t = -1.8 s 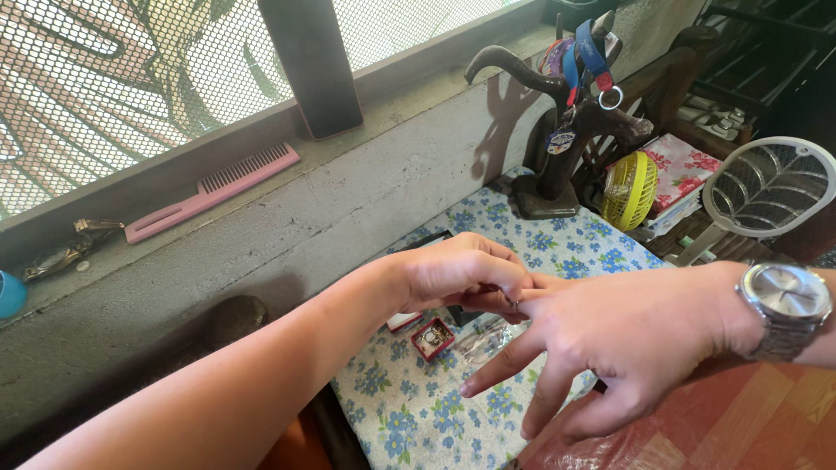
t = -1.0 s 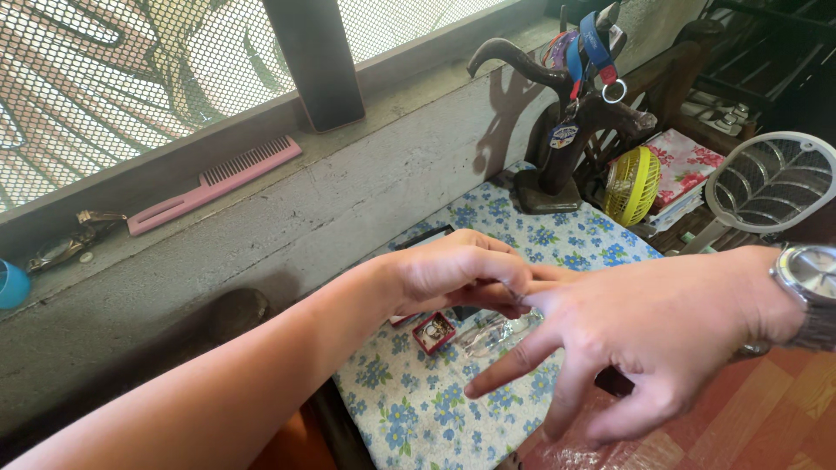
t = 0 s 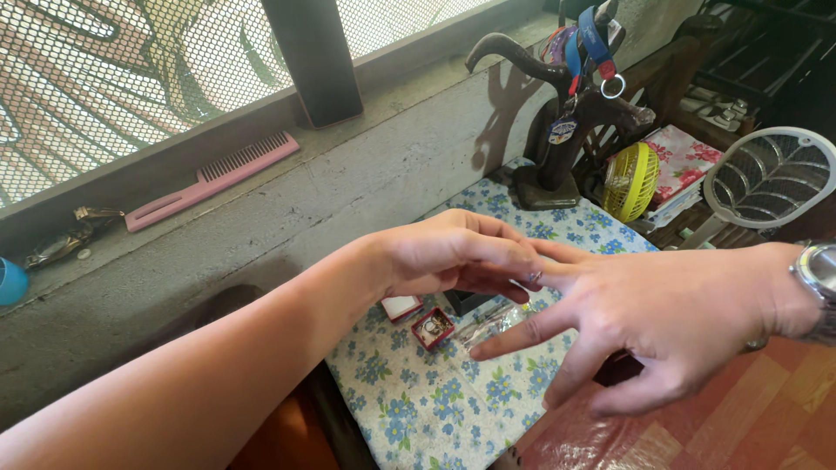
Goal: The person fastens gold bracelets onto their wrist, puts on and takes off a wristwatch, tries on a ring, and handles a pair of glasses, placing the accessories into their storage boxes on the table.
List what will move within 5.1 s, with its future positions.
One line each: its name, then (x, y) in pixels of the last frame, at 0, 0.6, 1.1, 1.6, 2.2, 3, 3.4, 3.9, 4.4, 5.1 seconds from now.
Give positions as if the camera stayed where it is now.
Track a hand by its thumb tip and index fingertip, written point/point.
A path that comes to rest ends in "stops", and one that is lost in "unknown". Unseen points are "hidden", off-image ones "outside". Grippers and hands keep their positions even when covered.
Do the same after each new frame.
silver wristwatch: (819, 274) (806, 269) (796, 264) (772, 261) (698, 332) (686, 382) (651, 357) (618, 322) (625, 212) (637, 170)
small metal ring: (534, 277) (528, 275) (523, 273) (496, 263) hidden hidden hidden hidden hidden hidden
left hand: (526, 257)/(536, 262) (529, 260)/(539, 264) (523, 256)/(527, 259) (484, 247)/(493, 250) (420, 319)/(418, 305) (419, 332)/(421, 320) (426, 332)/(428, 325) (471, 266)/(469, 262) (557, 249)/(571, 258) (587, 219)/(617, 223)
right hand: (602, 424)/(562, 423) (589, 400)/(562, 402) (586, 403)/(562, 405) (572, 376)/(539, 376) (525, 367)/(498, 362) (525, 388)/(507, 384) (503, 346)/(486, 345) (494, 323)/(484, 324) (485, 183)/(472, 180) (443, 165)/(423, 168)

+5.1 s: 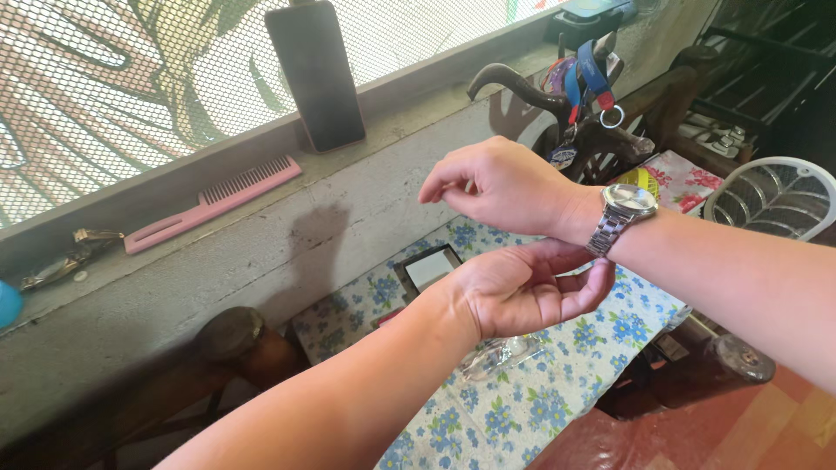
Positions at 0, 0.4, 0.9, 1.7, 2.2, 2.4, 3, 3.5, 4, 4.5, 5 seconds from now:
silver wristwatch: (627, 204) (619, 213) (616, 205) (578, 204) (575, 204) (562, 205) (543, 193) (518, 210) (514, 223) stops
left hand: (581, 248)/(609, 253) (569, 251)/(596, 254) (563, 256)/(589, 265) (569, 249)/(529, 235) (595, 221)/(545, 197) (584, 221)/(537, 194) (556, 214)/(522, 192) (538, 221)/(513, 198) (522, 237)/(485, 212) (494, 271)/(473, 235) (516, 240)/(493, 220)
right hand: (445, 195)/(426, 198) (431, 211)/(410, 212) (429, 203)/(408, 204) (450, 207)/(423, 206) (450, 231)/(421, 217) (452, 237)/(423, 217) (470, 254)/(440, 220) (460, 256)/(438, 229) (479, 267)/(463, 250) (468, 263)/(459, 251) (491, 257)/(455, 244)

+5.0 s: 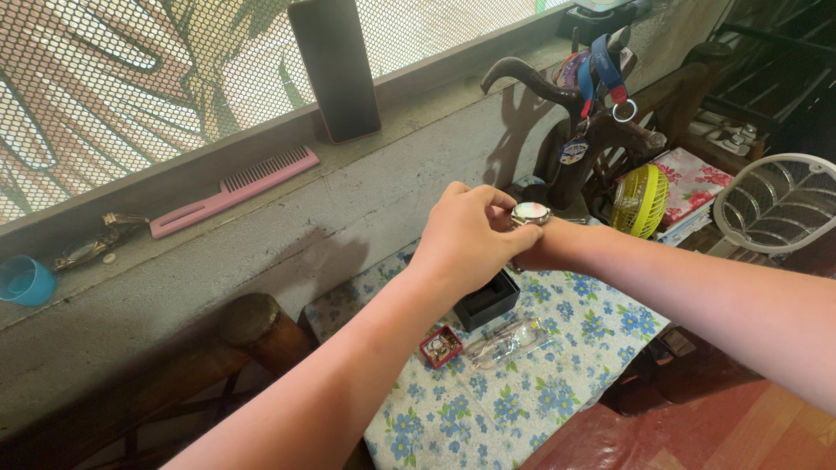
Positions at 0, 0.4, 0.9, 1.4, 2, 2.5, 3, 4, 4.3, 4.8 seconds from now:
silver wristwatch: (530, 213) (521, 213) (527, 202) (523, 201) (525, 216) (496, 214) (479, 250) (480, 285) (480, 292) (477, 300)
left hand: (531, 229)/(508, 210) (530, 231)/(498, 221) (508, 257)/(481, 204) (505, 249)/(494, 239) (532, 225)/(503, 215) (502, 219)/(480, 210) (469, 250)/(474, 239) (472, 287)/(464, 276) (472, 301)/(465, 288) (471, 304)/(464, 300)
right hand: (503, 249)/(468, 235) (521, 255)/(506, 253) (498, 235)/(471, 225) (479, 238)/(449, 204) (495, 258)/(470, 251) (502, 255)/(484, 252) (505, 242)/(480, 235) (497, 272)/(490, 263) (498, 285)/(488, 275) (498, 292)/(488, 288)

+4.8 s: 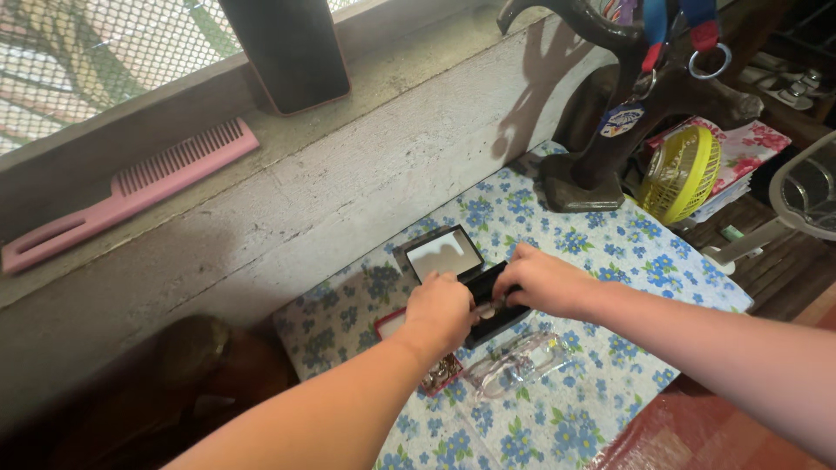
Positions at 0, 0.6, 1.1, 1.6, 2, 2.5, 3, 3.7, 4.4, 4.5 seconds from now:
black box lid: (441, 255) (446, 253) (478, 239) (493, 287) (492, 297) (475, 281) (472, 277) (472, 285) stops
small red box lid: (391, 325) (391, 325) (391, 325) (391, 325) (391, 325) (391, 325) (391, 325) (435, 331) (443, 357) (442, 361)
left hand: (477, 321)/(469, 315) (421, 261)/(419, 267) (424, 228)/(432, 248) (473, 301)/(449, 275) (470, 308)/(445, 290) (458, 299)/(435, 282) (439, 281)/(422, 274) (415, 338)/(406, 325) (430, 365)/(413, 356) (427, 369)/(412, 358)
right hand: (512, 307)/(500, 300) (482, 242)/(474, 234) (518, 203)/(510, 216) (538, 290)/(530, 258) (533, 302)/(520, 265) (518, 286)/(507, 253) (514, 266)/(508, 232) (465, 311)/(453, 336) (459, 351)/(461, 342) (459, 356)/(462, 345)

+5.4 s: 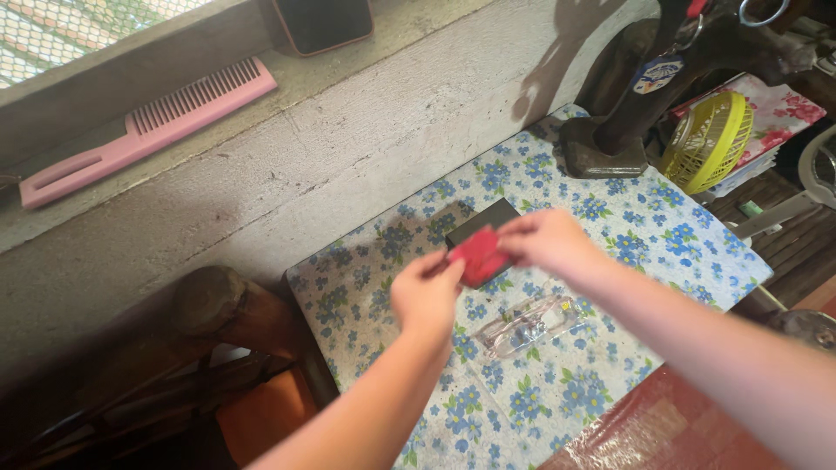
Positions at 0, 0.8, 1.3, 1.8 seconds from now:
small red box lid: (478, 255) (492, 225) stops
small red jewelry box base: (483, 269) (496, 240) stops
clear glasses case with glasses: (529, 325) (529, 325) (534, 316) (528, 290)
left hand: (459, 263)/(446, 253) (473, 232)/(459, 227) (478, 337)/(483, 342) (481, 309)/(479, 316)
right hand: (503, 244)/(498, 239) (516, 211)/(512, 208) (566, 291)/(559, 281) (556, 264)/(544, 250)

